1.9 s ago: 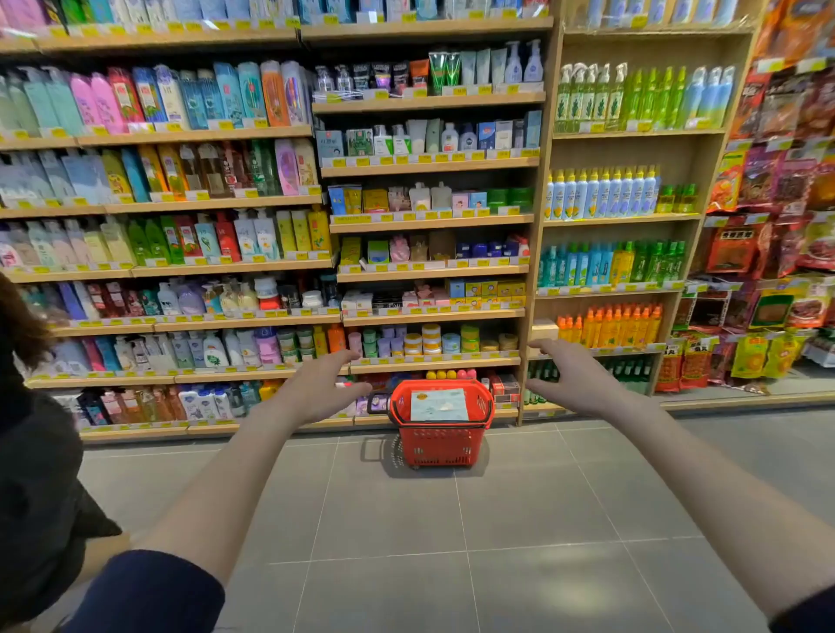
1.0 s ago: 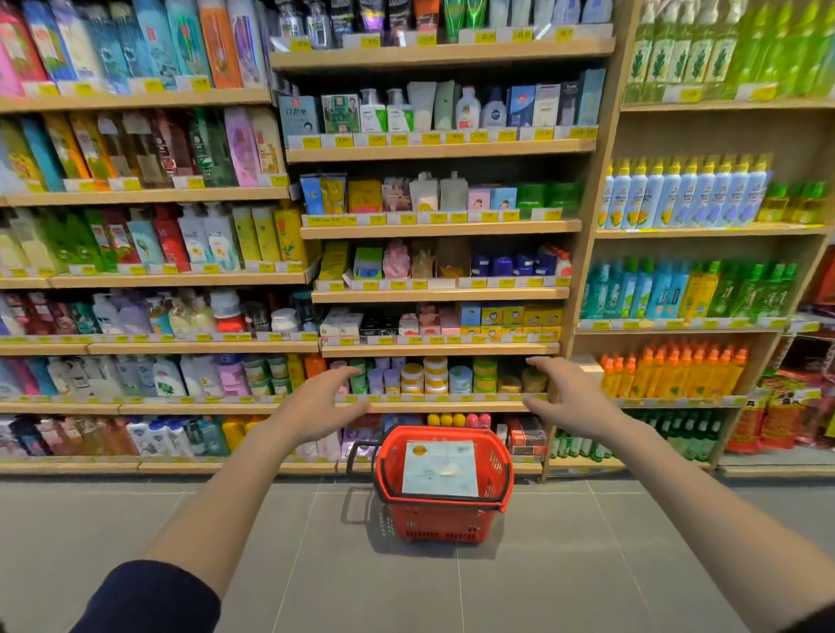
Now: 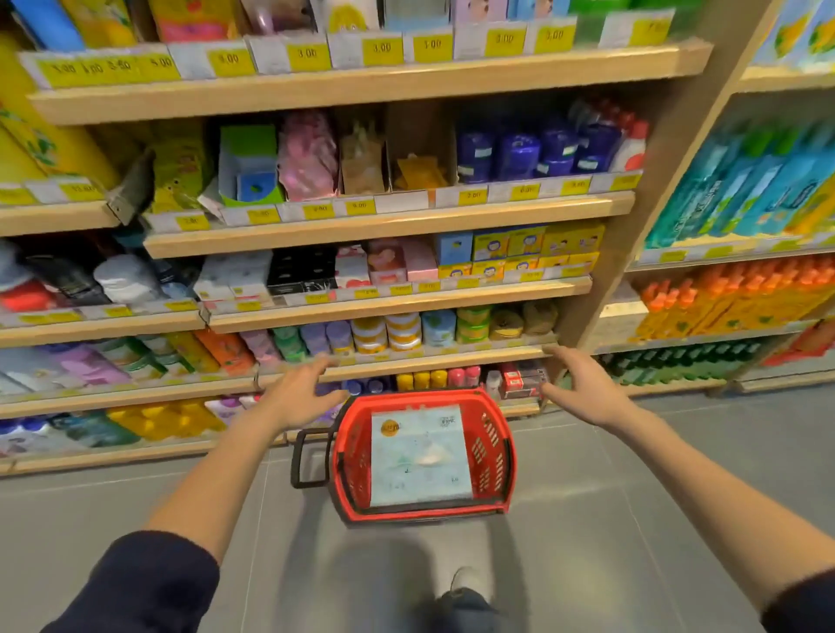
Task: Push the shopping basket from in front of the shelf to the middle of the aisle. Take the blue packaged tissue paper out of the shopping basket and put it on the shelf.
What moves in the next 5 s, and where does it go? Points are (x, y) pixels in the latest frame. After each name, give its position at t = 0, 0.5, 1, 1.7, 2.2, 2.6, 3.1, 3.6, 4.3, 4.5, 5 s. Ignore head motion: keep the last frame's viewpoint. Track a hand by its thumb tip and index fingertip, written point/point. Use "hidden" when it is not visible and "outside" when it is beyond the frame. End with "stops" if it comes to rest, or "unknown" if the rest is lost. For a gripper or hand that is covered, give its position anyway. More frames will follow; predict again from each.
red shopping basket: (423, 457) (423, 457) (423, 457) (416, 462) (416, 460) (388, 437) (313, 374) (44, 382) outside outside outside
blue tissue pack: (420, 456) (420, 456) (420, 456) (416, 449) (410, 445) (382, 420) (298, 374) outside outside outside outside
left hand: (350, 394)/(336, 360) (362, 418)/(353, 401) (350, 455)/(341, 434) (352, 447)/(342, 421) (335, 443)/(322, 418) (282, 425)/(270, 395) (116, 418)/(75, 384) outside outside outside outside
right hand: (537, 386)/(544, 349) (517, 404)/(521, 382) (498, 440)/(504, 419) (486, 432)/(499, 411) (480, 413)/(489, 392) (474, 374)/(481, 349) (419, 282)/(423, 241) (155, 229)/(182, 176) outside outside outside

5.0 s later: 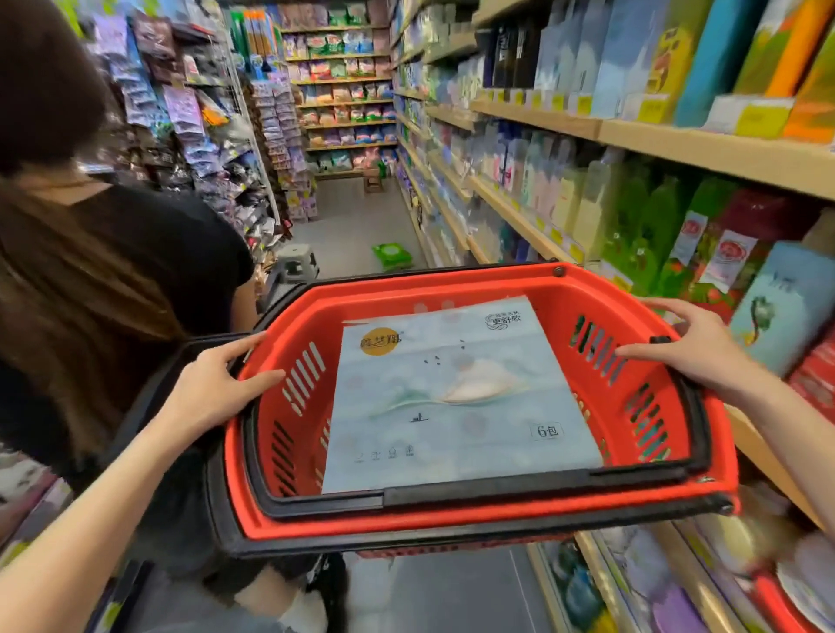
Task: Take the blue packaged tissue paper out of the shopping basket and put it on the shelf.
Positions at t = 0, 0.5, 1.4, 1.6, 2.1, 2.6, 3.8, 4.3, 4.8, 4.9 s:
red shopping basket: (472, 410) (476, 305) (414, 236) (403, 229) (376, 196) (333, 185) (328, 172) (353, 174) (369, 179) (369, 181)
blue tissue pack: (453, 394) (459, 298) (407, 229) (397, 223) (372, 193) (330, 182) (327, 171) (354, 173) (370, 179) (370, 181)
left hand: (288, 373)/(271, 333) (342, 287)/(327, 263) (326, 221)/(317, 203) (326, 209)/(317, 196) (316, 191)/(308, 179) (285, 170)/(277, 162) (299, 160)/(299, 154) (335, 163)/(339, 156) (365, 169)/(372, 163) (368, 171)/(376, 165)
right hand: (608, 350)/(630, 304) (563, 255)/(578, 230) (482, 190)/(495, 184) (469, 198)/(476, 184) (419, 166)/(426, 161) (380, 170)/(385, 163) (362, 164)/(369, 161) (382, 168)/(390, 166) (383, 176)/(392, 176) (381, 179)/(389, 179)

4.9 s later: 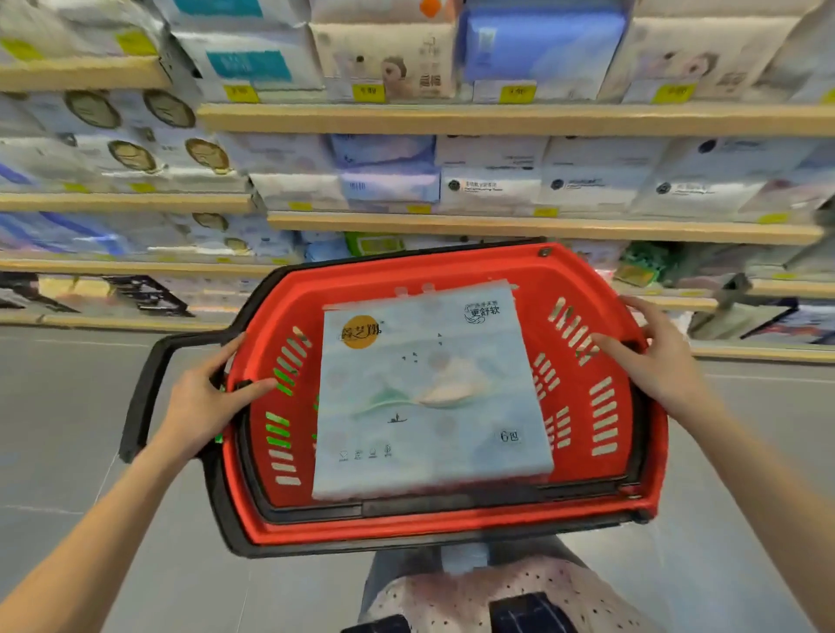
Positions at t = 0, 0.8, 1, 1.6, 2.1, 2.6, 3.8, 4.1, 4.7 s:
red shopping basket: (438, 397) (418, 328) (427, 333) (434, 326) (435, 330) (428, 361) (428, 361) (428, 361) hidden
blue tissue pack: (429, 390) (426, 375) (432, 372) (441, 362) (441, 365) (441, 365) (443, 284) (421, 211) outside
left hand: (274, 386)/(251, 332) (344, 358)/(330, 332) (360, 359)/(345, 337) (378, 350)/(367, 328) (379, 357)/(369, 330) (409, 374)/(405, 347) (412, 296)/(392, 250) (376, 234)/(344, 158) unknown
right hand: (593, 335)/(613, 297) (520, 364)/(543, 346) (515, 363)/(534, 346) (512, 358)/(530, 345) (510, 367)/(531, 348) (467, 378)/(479, 354) (473, 305)/(495, 265) (465, 244)/(504, 177) unknown

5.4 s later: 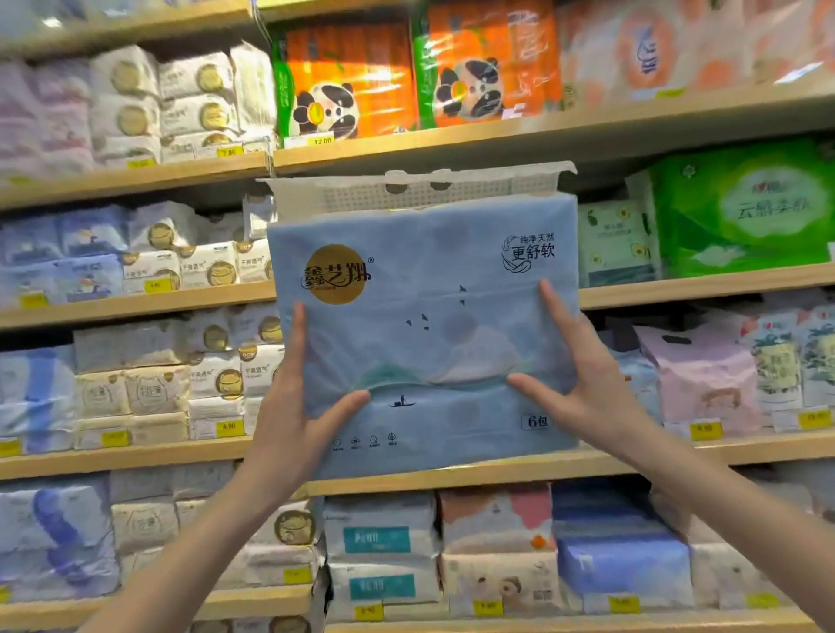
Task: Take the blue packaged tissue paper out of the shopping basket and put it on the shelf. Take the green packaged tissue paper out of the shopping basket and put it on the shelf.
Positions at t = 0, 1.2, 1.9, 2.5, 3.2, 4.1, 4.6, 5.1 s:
blue tissue pack: (428, 334) (400, 196) (379, 248) (381, 255) stops
left hand: (375, 392)/(298, 294) (362, 239)/(310, 181) (348, 273)/(313, 218) (355, 284)/(320, 227) (357, 286)/(326, 236) (351, 273)/(337, 254) (365, 352)/(362, 332) (388, 604)/(382, 561)
right hand: (510, 375)/(538, 279) (446, 232)/(472, 173) (415, 268)/(426, 210) (415, 279)/(424, 216) (423, 281)/(424, 225) (429, 277)/(434, 240) (467, 338)/(463, 314) (566, 616)/(558, 557)

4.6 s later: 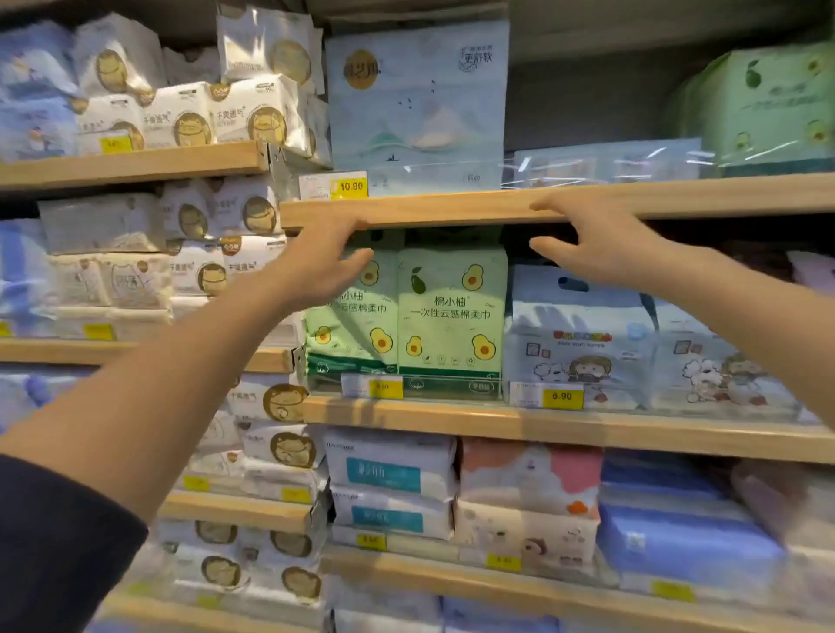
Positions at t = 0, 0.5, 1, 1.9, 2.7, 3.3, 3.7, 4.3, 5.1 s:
left hand: (371, 247)/(371, 218) (367, 599)/(369, 531) outside outside outside outside outside outside outside
right hand: (529, 237)/(526, 201) outside/(625, 574) outside outside outside outside outside outside outside

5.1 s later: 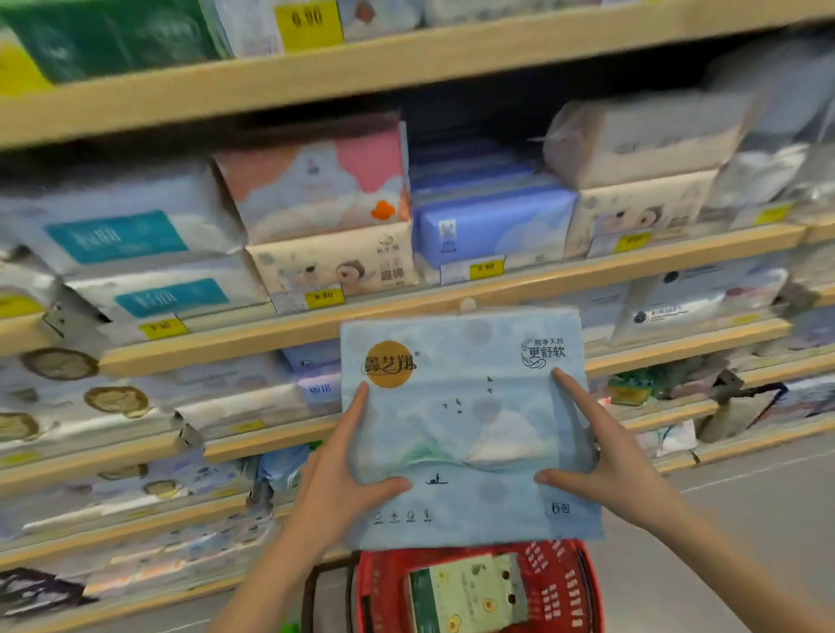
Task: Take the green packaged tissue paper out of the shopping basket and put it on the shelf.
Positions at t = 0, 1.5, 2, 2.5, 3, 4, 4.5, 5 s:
blue tissue pack: (467, 428) hidden hidden hidden hidden outside outside outside

